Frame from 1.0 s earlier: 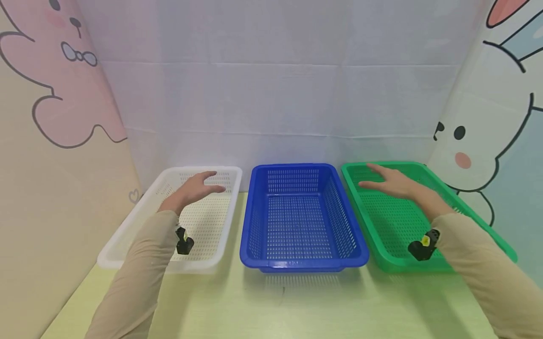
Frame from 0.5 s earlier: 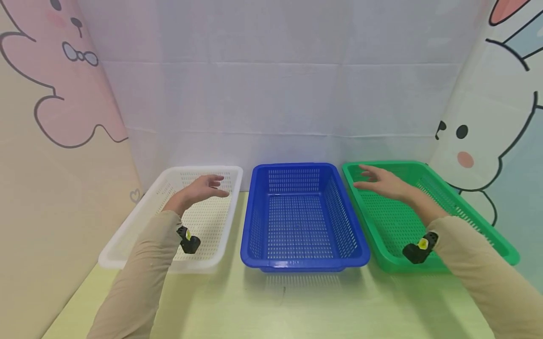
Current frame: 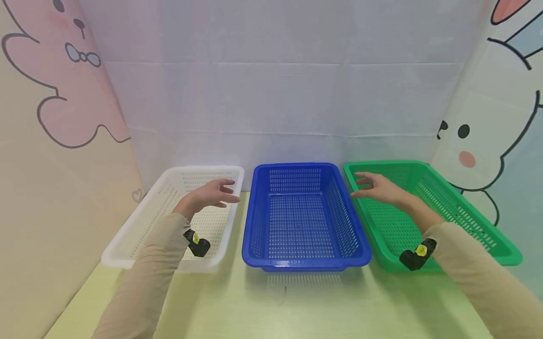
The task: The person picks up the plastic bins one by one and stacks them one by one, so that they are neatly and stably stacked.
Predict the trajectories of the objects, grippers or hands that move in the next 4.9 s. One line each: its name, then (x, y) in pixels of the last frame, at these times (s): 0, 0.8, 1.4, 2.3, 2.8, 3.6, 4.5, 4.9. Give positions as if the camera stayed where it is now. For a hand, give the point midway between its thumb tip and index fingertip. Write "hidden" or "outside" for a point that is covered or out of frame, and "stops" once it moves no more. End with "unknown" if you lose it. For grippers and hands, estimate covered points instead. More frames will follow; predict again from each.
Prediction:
blue plastic basket: (301, 218) (301, 218) (302, 218) (301, 218) (297, 208) (277, 192) (236, 187) (234, 186)
left hand: (235, 191) (247, 200) (249, 212) (248, 211) (242, 199) (218, 183) (176, 174) (176, 174)
right hand: (351, 184) (345, 198) (346, 207) (347, 205) (347, 194) (334, 179) (297, 175) (296, 176)

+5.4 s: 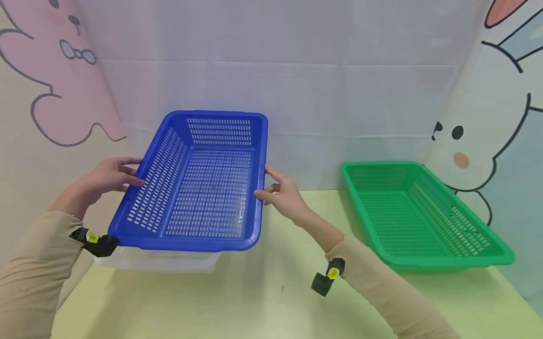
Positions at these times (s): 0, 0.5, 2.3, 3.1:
blue plastic basket: (199, 186) (186, 182) (168, 195) (170, 210)
left hand: (142, 170) (128, 168) (109, 185) unknown
right hand: (257, 178) (246, 176) (222, 195) (224, 204)

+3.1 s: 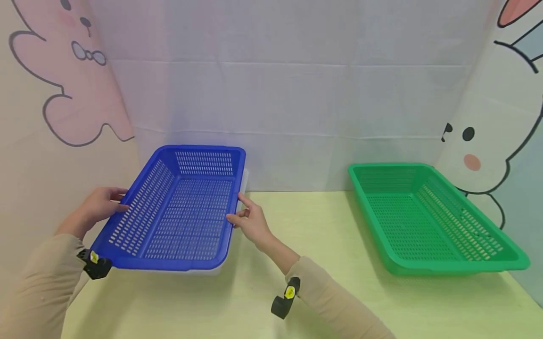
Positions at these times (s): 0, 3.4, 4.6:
blue plastic basket: (178, 210) (184, 221) (191, 222)
white plastic basket: (181, 272) (181, 272) (194, 274)
right hand: (231, 204) (232, 223) (240, 223)

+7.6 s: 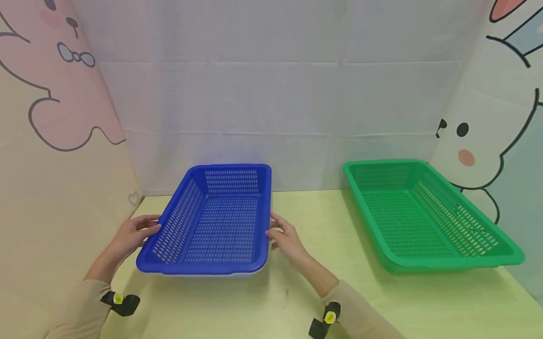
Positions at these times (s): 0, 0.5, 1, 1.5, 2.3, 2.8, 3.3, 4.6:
blue plastic basket: (215, 221) (219, 221) (223, 221) (228, 221) (235, 220) (238, 220) (242, 219) (243, 219)
white plastic basket: (209, 275) (214, 275) (218, 274) (223, 275) (231, 274) (234, 273) (239, 272) (239, 273)
left hand: (159, 222) (164, 221) (168, 221) (173, 222) (180, 222) (183, 220) (187, 220) (214, 193)
right hand: (267, 222) (272, 222) (277, 221) (282, 222) (289, 221) (292, 220) (297, 220) (307, 215)

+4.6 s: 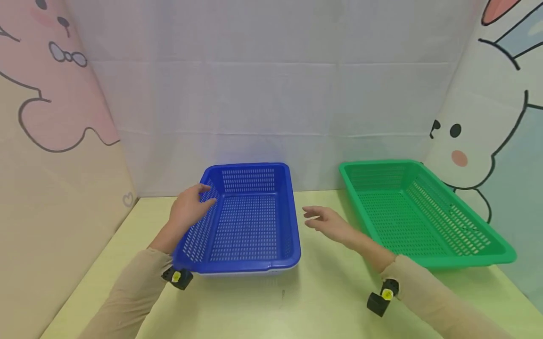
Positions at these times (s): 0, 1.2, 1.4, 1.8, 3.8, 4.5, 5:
green plastic basket: (411, 215) (411, 215) (411, 215) (411, 215) (411, 215) (407, 206) (396, 202)
left hand: (209, 194) (337, 186) (347, 194) (360, 209) (365, 224) (361, 220) (347, 215)
right hand: (303, 215) (382, 172) (395, 175) (425, 179) unknown

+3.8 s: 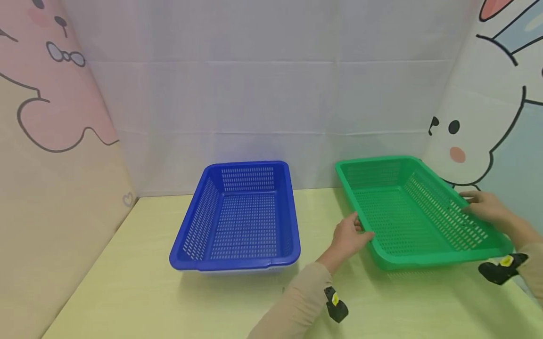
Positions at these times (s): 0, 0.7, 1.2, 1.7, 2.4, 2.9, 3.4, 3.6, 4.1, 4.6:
green plastic basket: (410, 212) (406, 203) (395, 199) (378, 198) (362, 191) (349, 184) (332, 181) (323, 181) (298, 181) (276, 185)
left hand: (364, 221) (361, 217) (346, 212) (329, 202) (304, 193) (287, 184) (268, 182) (259, 181) (233, 183) (209, 189)

